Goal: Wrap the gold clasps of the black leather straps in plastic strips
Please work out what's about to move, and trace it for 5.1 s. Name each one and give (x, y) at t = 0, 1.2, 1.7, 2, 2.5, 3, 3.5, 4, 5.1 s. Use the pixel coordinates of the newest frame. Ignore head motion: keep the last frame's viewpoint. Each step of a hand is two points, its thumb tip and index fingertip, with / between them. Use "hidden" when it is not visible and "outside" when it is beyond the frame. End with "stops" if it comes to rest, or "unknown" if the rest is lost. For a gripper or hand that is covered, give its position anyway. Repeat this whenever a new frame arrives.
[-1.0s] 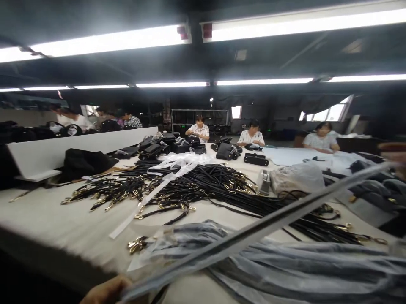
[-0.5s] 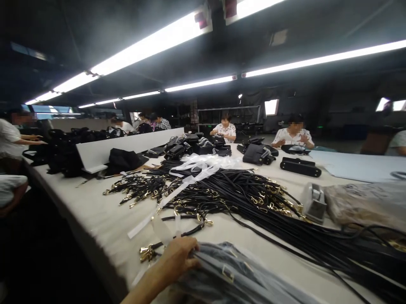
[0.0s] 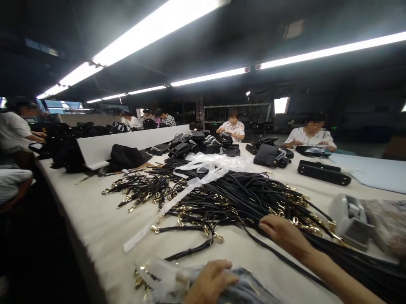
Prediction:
translucent plastic strip: (164, 209) hidden hidden hidden outside outside hidden hidden hidden
black strap with gold clasps: (285, 260) (250, 289) hidden hidden hidden hidden hidden hidden hidden
right hand: (249, 223)/(250, 225) (208, 236)/(212, 241) (192, 231)/(196, 238) (148, 290)/outside unknown

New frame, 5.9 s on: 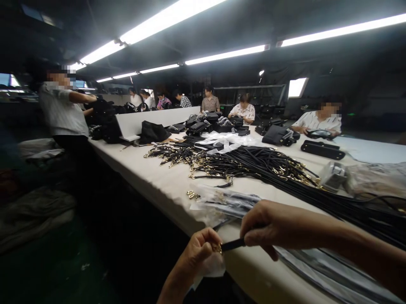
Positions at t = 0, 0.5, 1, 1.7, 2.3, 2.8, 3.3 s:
translucent plastic strip: (213, 266) (199, 272) (200, 283) (223, 227) (224, 234) (225, 239) (231, 252)
black strap with gold clasps: (235, 244) (234, 256) (227, 258) (297, 226) (317, 235) (249, 236) (253, 244)
left hand: (210, 245)/(219, 245) (194, 239)/(208, 256) (196, 242)/(211, 261) (226, 233)/(222, 245) (237, 237)/(234, 248) (221, 240)/(217, 250) (236, 249)/(235, 255)
right hand: (250, 243)/(251, 253) (248, 259)/(245, 267) (239, 259)/(241, 271) (234, 251)/(235, 258) (243, 247)/(240, 257) (257, 248)/(262, 254) (266, 258)/(263, 255)

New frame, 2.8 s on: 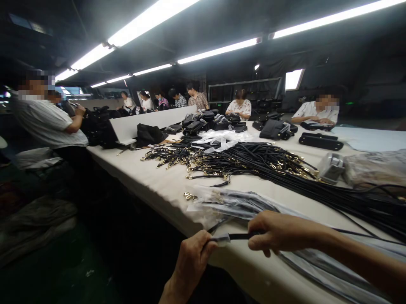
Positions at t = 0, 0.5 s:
translucent plastic strip: (220, 241) (227, 254)
black strap with gold clasps: (244, 236) (248, 245)
left hand: (217, 242)/(213, 253) (231, 251)/(231, 256)
right hand: (252, 249)/(258, 255) (261, 259)/(258, 256)

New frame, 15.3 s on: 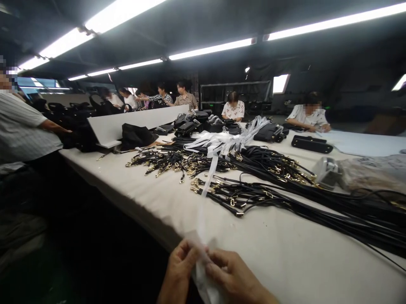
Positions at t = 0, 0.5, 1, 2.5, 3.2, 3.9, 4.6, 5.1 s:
translucent plastic strip: (201, 232) (176, 246) (147, 262) (191, 286) (192, 296) outside outside outside
black strap with gold clasps: hidden (266, 205) (256, 212) (232, 257) (224, 263) (234, 265) (241, 270) (248, 284)
right hand: (207, 261)/(206, 271) (225, 209)/(223, 207) (216, 218)/(219, 222) (228, 258)/(227, 275) (222, 262)/(225, 282) (231, 265)/(240, 289) (247, 271)/(268, 296) (263, 284)/(263, 286)

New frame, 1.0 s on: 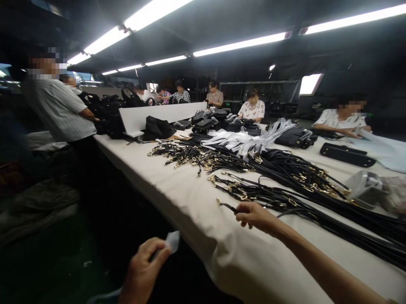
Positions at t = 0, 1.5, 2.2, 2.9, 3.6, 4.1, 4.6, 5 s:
translucent plastic strip: (171, 242) (210, 273) (213, 281) (220, 303) outside outside outside outside
black strap with gold clasps: (279, 216) (259, 253) (248, 258) (257, 263) (264, 269) (272, 284) (312, 276) (311, 269)
left hand: (183, 245)/(177, 251) (204, 251)/(204, 291) (206, 259)/(219, 279) (240, 293)/(242, 281) (247, 301)/(240, 252) outside/(248, 248) outside/(263, 271) (258, 301)/outside
right hand: (236, 215)/(237, 220) (263, 251)/(258, 268) (253, 254)/(253, 275) (264, 259)/(268, 285) (278, 269)/(300, 299) (296, 286)/(293, 289) outside outside

